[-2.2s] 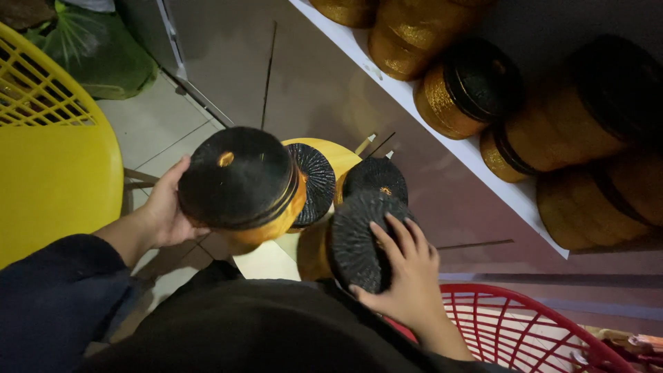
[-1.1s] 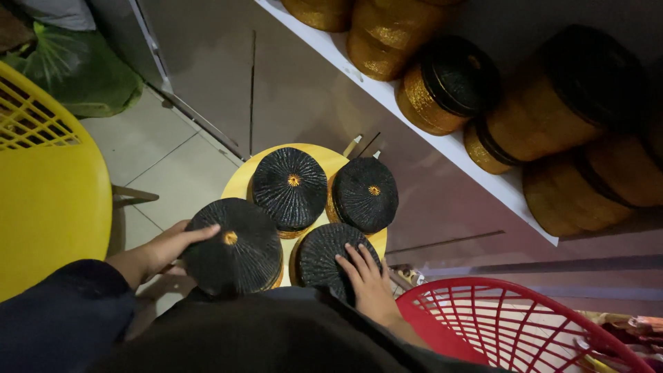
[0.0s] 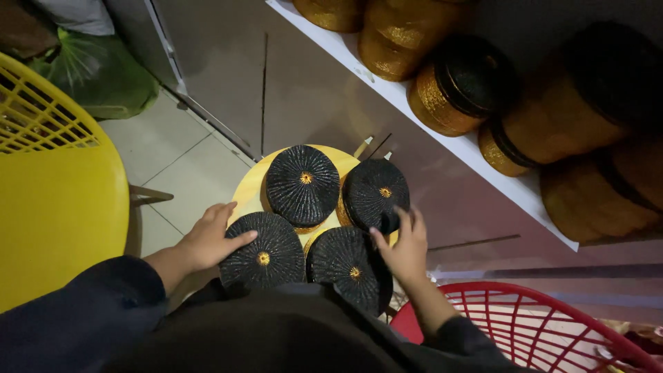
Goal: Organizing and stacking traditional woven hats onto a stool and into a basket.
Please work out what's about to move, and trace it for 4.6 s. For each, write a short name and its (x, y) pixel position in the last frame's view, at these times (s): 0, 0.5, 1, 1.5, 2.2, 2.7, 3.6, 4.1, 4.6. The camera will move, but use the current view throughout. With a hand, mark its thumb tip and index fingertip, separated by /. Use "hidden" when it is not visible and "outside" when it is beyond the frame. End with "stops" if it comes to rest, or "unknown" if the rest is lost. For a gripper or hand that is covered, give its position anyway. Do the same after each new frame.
black and gold woven hat: (262, 254) (270, 230) (278, 226) stops
black and gold woven hat: (301, 186) (301, 186) (307, 179) (325, 159) (381, 101) (401, 103) (392, 113) (313, 94) (310, 99)
left hand: (253, 236)/(232, 202) (265, 247)/(255, 205) (297, 184)/(285, 184) (304, 152)/(301, 169) (315, 90)/(327, 84) (352, 59)/(370, 80) (321, 57)/(338, 94) (265, 53)/(286, 61) (273, 65)/(299, 87)
right hand: (372, 230)/(396, 209) (348, 205)/(387, 173) (324, 198)/(352, 168) (341, 169)/(365, 158) (410, 184)/(432, 130) (453, 158)/(431, 144) (387, 183)/(448, 125) (380, 197)/(407, 166) (364, 209)/(391, 182)

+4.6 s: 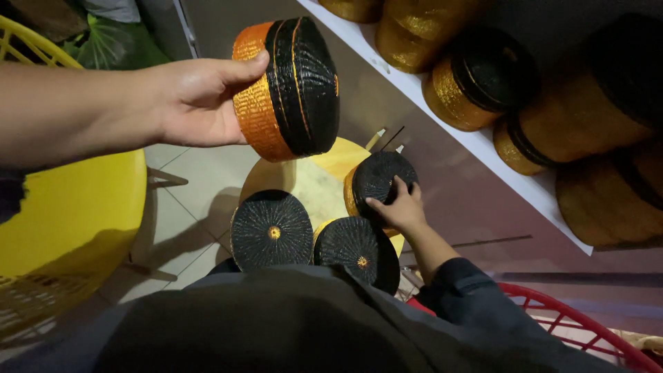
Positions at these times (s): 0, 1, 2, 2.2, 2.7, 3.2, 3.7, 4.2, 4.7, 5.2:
black and gold woven hat: (286, 89) (281, 77) (291, 78) (280, 71) (278, 74) (279, 70) (310, 67) (345, 68) (334, 71) (336, 68)
black and gold woven hat: (381, 188) (381, 195) (417, 138) (441, 146) (451, 156) (452, 117) (434, 100) (412, 84) (398, 81) (404, 79)
left hand: (264, 53)/(294, 76) (250, 63)/(286, 71) (270, 49)/(300, 52) (251, 44)/(282, 46) (245, 48)/(281, 54) (245, 42)/(282, 46) (283, 35)/(318, 39) (350, 131)/(365, 110) (366, 114)/(376, 103) (360, 110)/(380, 99)
right hand: (369, 203)/(397, 175) (366, 211)/(398, 172) (477, 158)/(439, 128) (469, 169)/(422, 136) (423, 188)/(440, 131) (414, 187)/(472, 123) (497, 131)/(470, 105) (472, 98)/(427, 79) (454, 90)/(410, 76) (461, 90)/(418, 76)

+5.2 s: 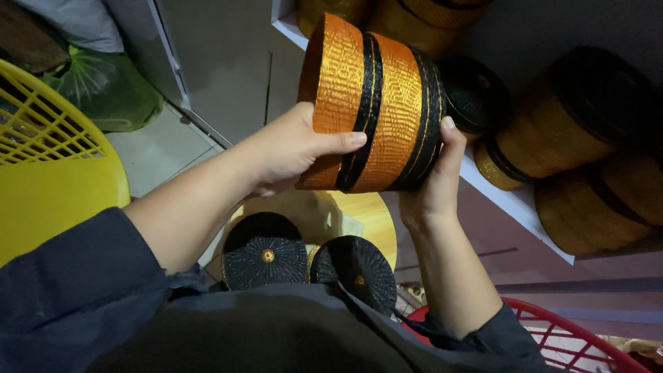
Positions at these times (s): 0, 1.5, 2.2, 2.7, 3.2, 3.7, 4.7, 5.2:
black and gold woven hat: (340, 104) (317, 140) (329, 129) (334, 132) (325, 159) (348, 150) (363, 143) (369, 142)
black and gold woven hat: (402, 114) (387, 126) (411, 124) (401, 129) (378, 164) (402, 165) (413, 171) (414, 173)
left hand: (363, 141)/(379, 129) (296, 51)/(337, 68) (329, 78)/(357, 91) (349, 116)/(369, 107) (347, 158)/(365, 150) (368, 150)/(385, 150) (384, 130)/(400, 151) (390, 134)/(404, 156)
right hand: (451, 120)/(410, 106) (426, 159)/(429, 106) (454, 164)/(441, 117) (443, 152)/(426, 116) (421, 164)/(398, 126) (444, 173)/(430, 133) (451, 193)/(444, 149) (454, 196)/(446, 152)

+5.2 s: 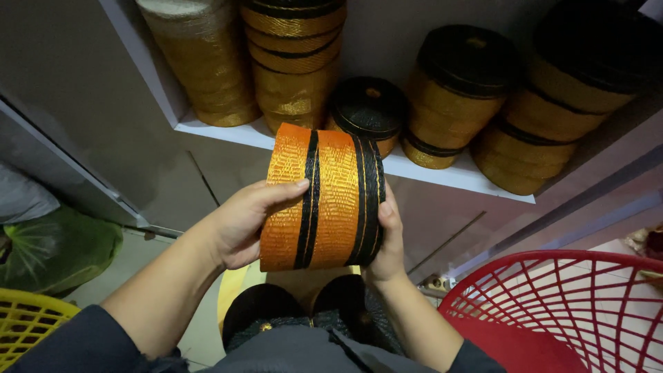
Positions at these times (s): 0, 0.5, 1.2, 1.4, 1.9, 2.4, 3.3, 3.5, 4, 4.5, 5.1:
black and gold woven hat: (353, 313) (353, 313) (353, 313) (353, 313) (353, 313) (343, 315) (362, 214) (380, 194) (438, 181) (454, 176) (363, 208)
black and gold woven hat: (291, 197) (289, 197) (283, 208) (264, 204) (240, 216) (236, 217) (221, 202) (212, 197) stops
black and gold woven hat: (347, 200) (343, 197) (336, 203) (313, 193) (285, 200) (283, 201) (267, 182) (261, 177) (255, 176) (253, 181) (255, 183)
left hand: (304, 182)/(330, 191) (308, 188)/(325, 183) (319, 212)/(325, 187) (294, 203)/(301, 183) (265, 209)/(273, 194) (260, 207)/(270, 193) (239, 187)/(251, 174) (234, 183)/(246, 167) (229, 181)/(241, 163) (227, 186)/(241, 170) (229, 185)/(241, 170)
right hand: (385, 206)/(367, 166) (380, 199)/(368, 161) (370, 197)/(363, 162) (367, 210)/(366, 180) (325, 330)/(328, 277) (336, 349)/(325, 308) (368, 232)/(396, 173) (416, 195)/(398, 161) (439, 184)/(404, 164) (452, 168)/(404, 150) (387, 220)/(376, 150)

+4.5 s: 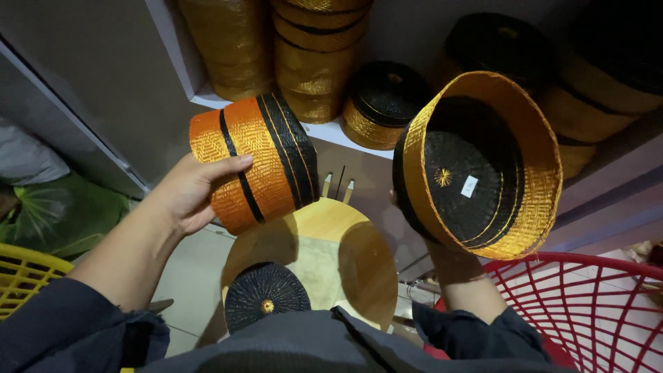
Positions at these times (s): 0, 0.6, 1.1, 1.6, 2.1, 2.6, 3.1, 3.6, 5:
black and gold woven hat: (478, 167) (383, 191) (375, 174) (368, 172) (353, 185) (349, 171) (345, 169) (359, 170) (355, 262)
black and gold woven hat: (225, 171) (226, 170) (219, 172) (253, 181) (266, 187) (278, 179) (280, 178) (269, 180) (183, 198)
black and gold woven hat: (272, 156) (274, 158) (270, 157) (304, 179) (305, 185) (309, 177) (309, 175) (309, 176) (238, 179)
left hand: (247, 158)/(261, 145) (249, 158)/(261, 145) (236, 154)/(252, 141) (280, 180)/(296, 161) (294, 186)/(308, 166) (307, 176)/(320, 156) (311, 172)/(321, 157) (297, 178)/(308, 156) (209, 185)/(218, 168)
right hand: (475, 159)/(426, 138) (405, 205)/(399, 135) (393, 190)/(419, 133) (408, 160)/(383, 158) (389, 165)/(362, 161) (386, 152)/(361, 150) (383, 148)/(349, 149) (395, 153)/(377, 157) (285, 325)/(255, 302)

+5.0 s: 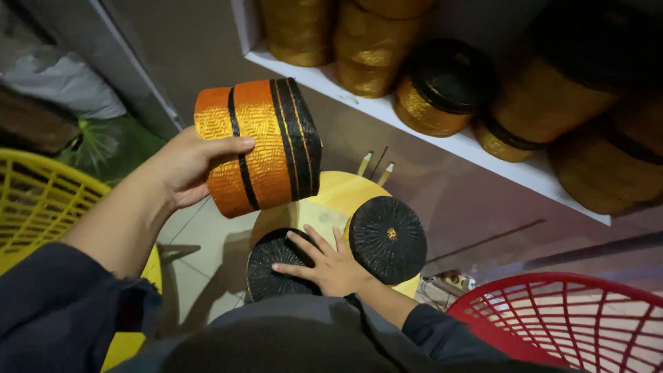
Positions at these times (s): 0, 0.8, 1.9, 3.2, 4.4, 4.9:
black and gold woven hat: (285, 266) (284, 265) (439, 153) (406, 120) (370, 129) (344, 131)
black and gold woven hat: (224, 151) (182, 183) (196, 145) (253, 130) (284, 137) (275, 137)
black and gold woven hat: (279, 141) (234, 163) (253, 118) (319, 121) (327, 133) (318, 133)
left hand: (250, 142)/(261, 127) (205, 170)/(216, 155) (215, 122)/(230, 105) (281, 118)/(300, 96) (316, 126)/(332, 103) (307, 138)/(319, 115)
right hand: (301, 295)/(276, 267) (281, 318)/(268, 262) (508, 158)/(431, 128) (436, 149)/(451, 70) (417, 141)/(416, 80) (411, 158)/(417, 130)

